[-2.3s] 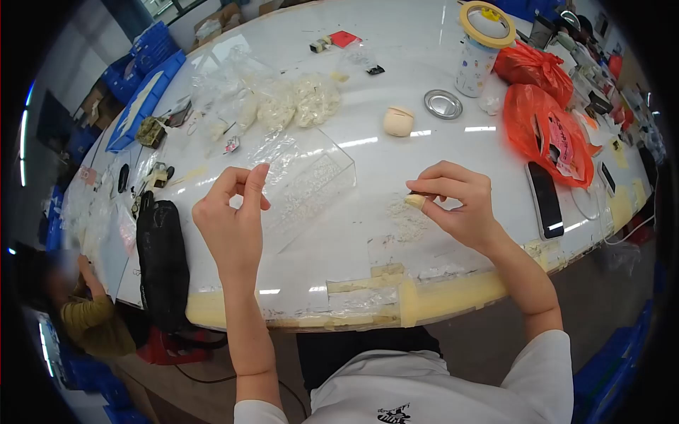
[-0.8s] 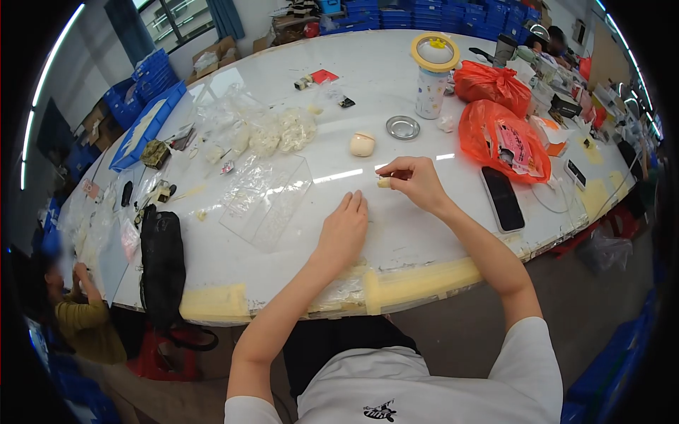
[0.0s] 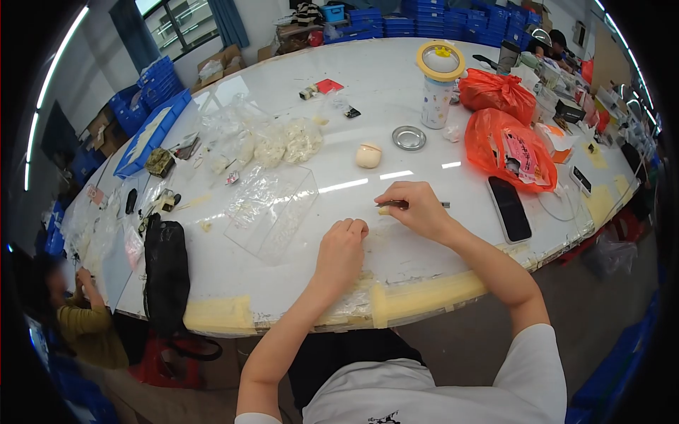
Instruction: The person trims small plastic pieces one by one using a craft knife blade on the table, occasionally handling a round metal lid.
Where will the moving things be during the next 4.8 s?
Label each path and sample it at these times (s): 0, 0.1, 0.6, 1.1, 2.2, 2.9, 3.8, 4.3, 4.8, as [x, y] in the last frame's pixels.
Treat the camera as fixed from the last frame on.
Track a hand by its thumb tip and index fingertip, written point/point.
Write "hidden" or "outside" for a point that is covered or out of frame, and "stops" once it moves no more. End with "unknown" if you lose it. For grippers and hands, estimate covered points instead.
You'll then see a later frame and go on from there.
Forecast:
slim metal craft knife: [403, 204] [403, 204] [397, 216] [391, 231] [394, 240] [395, 241] [395, 244] [396, 245] [416, 214]
tiny white plastic piece: hidden hidden hidden [343, 259] [370, 261] [371, 262] stops
left hand: [363, 235]/[363, 234] [361, 234]/[363, 231] [293, 214]/[296, 214] [339, 265]/[338, 259] [364, 265]/[347, 244] [364, 267]/[328, 267] [363, 268]/[326, 270] [363, 268]/[328, 270] [367, 268]/[332, 269]
right hand: [393, 206]/[379, 199] [392, 208]/[379, 200] [384, 221]/[373, 213] [381, 239]/[366, 231] [387, 261]/[368, 244] [388, 264]/[369, 248] [389, 268]/[370, 251] stops

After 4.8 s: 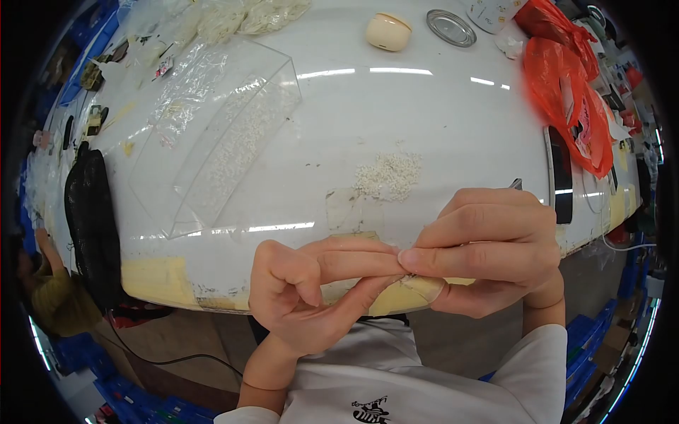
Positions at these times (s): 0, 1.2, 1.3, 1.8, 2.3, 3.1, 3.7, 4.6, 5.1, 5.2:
slim metal craft knife: [516, 185] [415, 261] [415, 259] [415, 259] [413, 265] [413, 256] [415, 259] [503, 182] [415, 247] [415, 246]
tiny white plastic piece: [407, 276] [404, 269] [404, 267] [403, 263] [406, 266] [402, 261] [403, 261] [389, 247] [383, 239] [385, 238]
left hand: [385, 268]/[312, 282] [386, 264]/[305, 249] [386, 265]/[305, 250] [384, 267]/[304, 272] [385, 268]/[308, 272] [384, 267]/[304, 257] [384, 264]/[309, 254] [371, 252]/[338, 223] [365, 247]/[372, 235] [368, 248]/[373, 232]
right hand: [431, 279]/[414, 255] [427, 270]/[411, 241] [428, 268]/[412, 238] [434, 264]/[409, 235] [435, 269]/[411, 243] [433, 258]/[406, 237] [432, 266]/[411, 241] [425, 275]/[405, 249] [431, 252]/[411, 227] [432, 253]/[411, 226]

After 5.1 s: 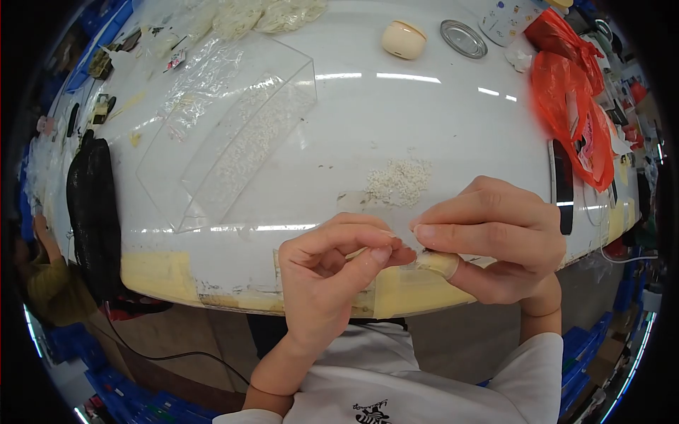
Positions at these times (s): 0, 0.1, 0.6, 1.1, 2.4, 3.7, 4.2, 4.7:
slim metal craft knife: [428, 250] [428, 250] [462, 221] [467, 222] [464, 235] [465, 215] [459, 203] [477, 210]
tiny white plastic piece: [397, 242] [399, 241] [409, 247] [409, 249] [410, 252] hidden hidden hidden
tiny white plastic piece: hidden hidden hidden hidden hidden hidden [380, 154] [401, 240]
left hand: [379, 249]/[387, 238] [382, 250]/[388, 234] [394, 260]/[397, 246] [394, 264]/[397, 241] [392, 258]/[382, 224] [363, 156]/[358, 152] [373, 153]/[371, 151] [394, 239]/[400, 224]
right hand: [442, 256]/[426, 230] [442, 257]/[426, 230] [444, 262]/[419, 229] [438, 263]/[419, 231] [438, 262]/[419, 235] [464, 217]/[468, 194] [461, 210]/[461, 185] [450, 236]/[437, 219]

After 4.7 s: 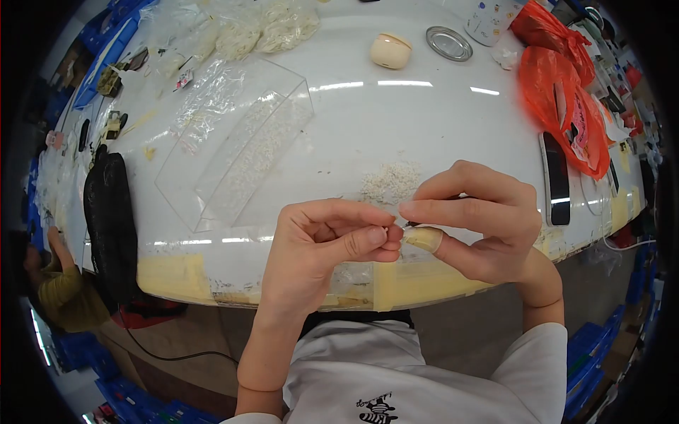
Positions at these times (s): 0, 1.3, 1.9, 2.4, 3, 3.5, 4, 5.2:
slim metal craft knife: [451, 198] [454, 222] [443, 225] [465, 199] [464, 201] [456, 213] [455, 215] [455, 219]
tiny white plastic piece: [386, 229] [403, 240] [388, 220] [383, 231] [383, 235] [393, 242] [393, 246] [401, 258]
left hand: [379, 228]/[385, 216] [386, 244]/[372, 207] [379, 225]/[396, 204] [369, 227]/[390, 221] [367, 234]/[374, 222] [377, 244]/[375, 208] [379, 255]/[367, 212] [381, 252]/[301, 241]
right hand: [431, 225]/[411, 206] [434, 249]/[412, 223] [444, 236]/[436, 205] [442, 231]/[432, 197] [437, 235]/[420, 205] [433, 245]/[409, 218] [431, 248]/[407, 222] [427, 256]/[405, 236]

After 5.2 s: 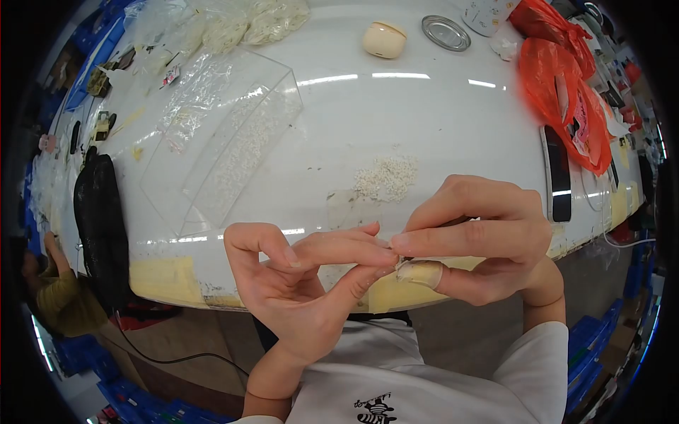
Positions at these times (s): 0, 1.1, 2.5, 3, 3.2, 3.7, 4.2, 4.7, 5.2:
slim metal craft knife: [456, 222] [457, 229] [456, 189] [440, 199] [422, 215] [440, 207] [448, 207] [453, 204] [454, 218]
tiny white plastic piece: hidden hidden hidden [376, 201] [369, 215] [383, 235] [396, 245] [391, 246] [397, 254]
left hand: [375, 257]/[287, 249] [375, 260]/[294, 271] [370, 205]/[363, 203] [363, 204]/[363, 197] [361, 218]/[364, 205] [372, 239]/[370, 219] [380, 255]/[380, 235] [379, 251]/[366, 223] [382, 254]/[326, 219]
right hand: [425, 261]/[401, 242] [426, 269]/[407, 245] [445, 197]/[428, 174] [443, 209]/[421, 186] [434, 222]/[411, 199] [429, 234]/[403, 213] [430, 239]/[404, 216] [429, 238]/[408, 215] [432, 250]/[406, 229]

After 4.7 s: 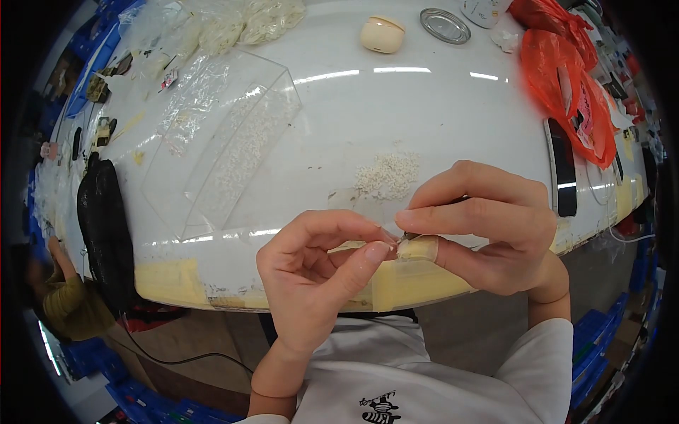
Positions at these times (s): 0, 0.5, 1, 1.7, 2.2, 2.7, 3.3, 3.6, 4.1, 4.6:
slim metal craft knife: [454, 202] [456, 218] [456, 223] [454, 227] [455, 232] [456, 228] [456, 228] [503, 180] [507, 178] [465, 225]
tiny white plastic piece: [392, 247] [397, 256] [401, 259] [402, 264] [403, 264] [404, 266] [403, 263] [377, 243] [388, 248] [388, 244]
left hand: [379, 252]/[365, 224] [382, 255]/[324, 222] [385, 260]/[319, 227] [388, 259]/[320, 225] [390, 262]/[322, 229] [387, 262]/[319, 226] [386, 257]/[323, 225] [371, 244]/[315, 209] [374, 251]/[368, 219] [376, 246]/[371, 227]
right hand: [431, 237]/[408, 215] [434, 250]/[405, 230] [427, 260]/[407, 234] [428, 262]/[409, 241] [430, 265]/[407, 244] [430, 264]/[409, 242] [423, 269]/[409, 247] [417, 276]/[407, 270] [423, 266]/[411, 256] [432, 262]/[422, 243]

